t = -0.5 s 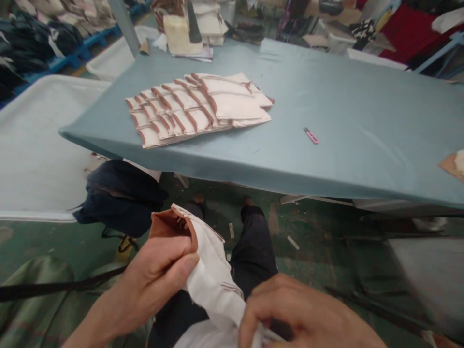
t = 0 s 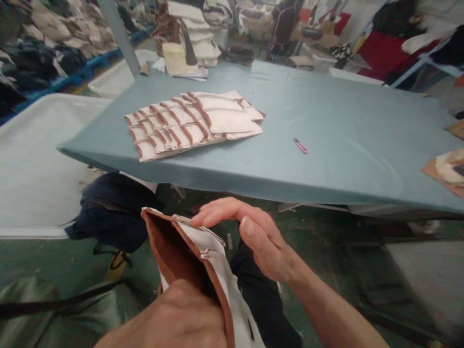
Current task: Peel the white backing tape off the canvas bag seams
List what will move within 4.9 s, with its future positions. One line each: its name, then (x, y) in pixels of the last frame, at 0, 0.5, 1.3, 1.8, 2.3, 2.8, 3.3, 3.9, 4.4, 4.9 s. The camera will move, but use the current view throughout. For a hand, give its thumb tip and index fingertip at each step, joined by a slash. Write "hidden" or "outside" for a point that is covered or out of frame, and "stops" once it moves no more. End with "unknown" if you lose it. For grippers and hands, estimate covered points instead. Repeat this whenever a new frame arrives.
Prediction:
cream canvas bag with brown lining: (202, 277) (208, 270) (229, 290) (219, 293) (206, 288) (197, 288) (206, 278) (211, 267) (223, 273) (228, 271)
right hand: (232, 229)/(196, 235) (246, 274)/(246, 252) (240, 253)/(250, 247) (232, 246)/(243, 250) (215, 252)/(225, 246) (214, 240)/(223, 246) (210, 245)/(221, 253) (213, 242)/(211, 248) (210, 231)/(224, 248) (226, 230)/(232, 244)

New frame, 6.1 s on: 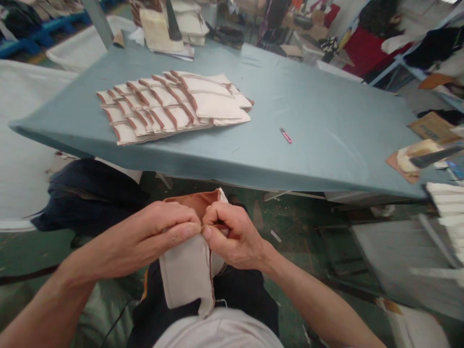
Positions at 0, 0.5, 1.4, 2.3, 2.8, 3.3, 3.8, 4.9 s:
cream canvas bag with brown lining: (194, 257) (195, 255) (198, 255) (219, 266) (220, 264) (210, 262) (203, 266) (217, 268)
left hand: (198, 224)/(183, 246) (202, 216)/(183, 237) (169, 221)/(153, 244) (211, 231)/(205, 241) (203, 230)/(195, 240) (209, 232)/(200, 247) (200, 235)/(198, 250) (193, 216)/(195, 226)
right hand: (202, 232)/(215, 239) (214, 218)/(212, 230) (217, 222)/(224, 221) (206, 238)/(216, 228) (211, 226)/(209, 235) (222, 224)/(216, 239) (214, 226)/(213, 235) (208, 224)/(216, 227)

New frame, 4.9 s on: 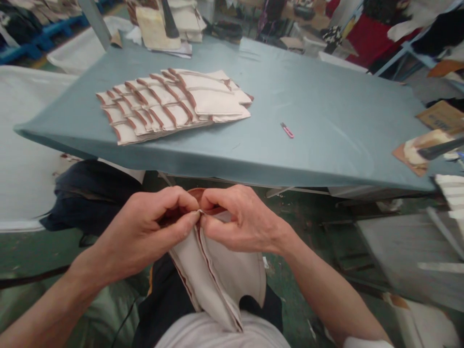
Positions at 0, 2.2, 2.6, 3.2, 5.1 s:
cream canvas bag with brown lining: (216, 263) (213, 255) (208, 256) (216, 271) (187, 278)
left hand: (191, 212)/(193, 222) (199, 223)/(199, 235) (202, 231)/(190, 247) (201, 219)/(185, 239) (119, 240)/(118, 271)
right hand: (207, 220)/(214, 222) (219, 229)/(224, 230) (216, 234)/(218, 241) (196, 234)/(226, 226) (221, 198)/(228, 213)

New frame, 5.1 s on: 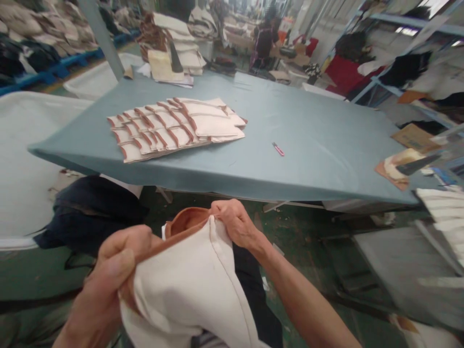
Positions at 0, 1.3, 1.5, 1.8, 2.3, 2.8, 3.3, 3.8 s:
cream canvas bag with brown lining: (190, 282) (211, 268) (211, 269) (199, 268) (199, 270) (195, 272) (205, 272) (205, 252)
left hand: (136, 245)/(127, 278) (211, 225)/(196, 241) (208, 218)/(189, 240) (201, 213)/(188, 237) (194, 226)/(189, 240) (185, 232)/(186, 241) (187, 239)/(198, 238) (185, 218)/(204, 208)
right hand: (220, 209)/(226, 225) (214, 211)/(221, 226) (212, 212)/(222, 227) (192, 231)/(219, 227) (195, 234)/(216, 229) (180, 250)/(206, 244) (199, 195)/(201, 246) (191, 194)/(202, 217)

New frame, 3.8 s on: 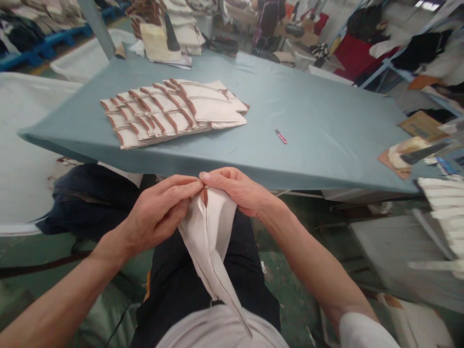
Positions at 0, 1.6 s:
right hand: (192, 177)/(204, 202) (200, 201)/(222, 213)

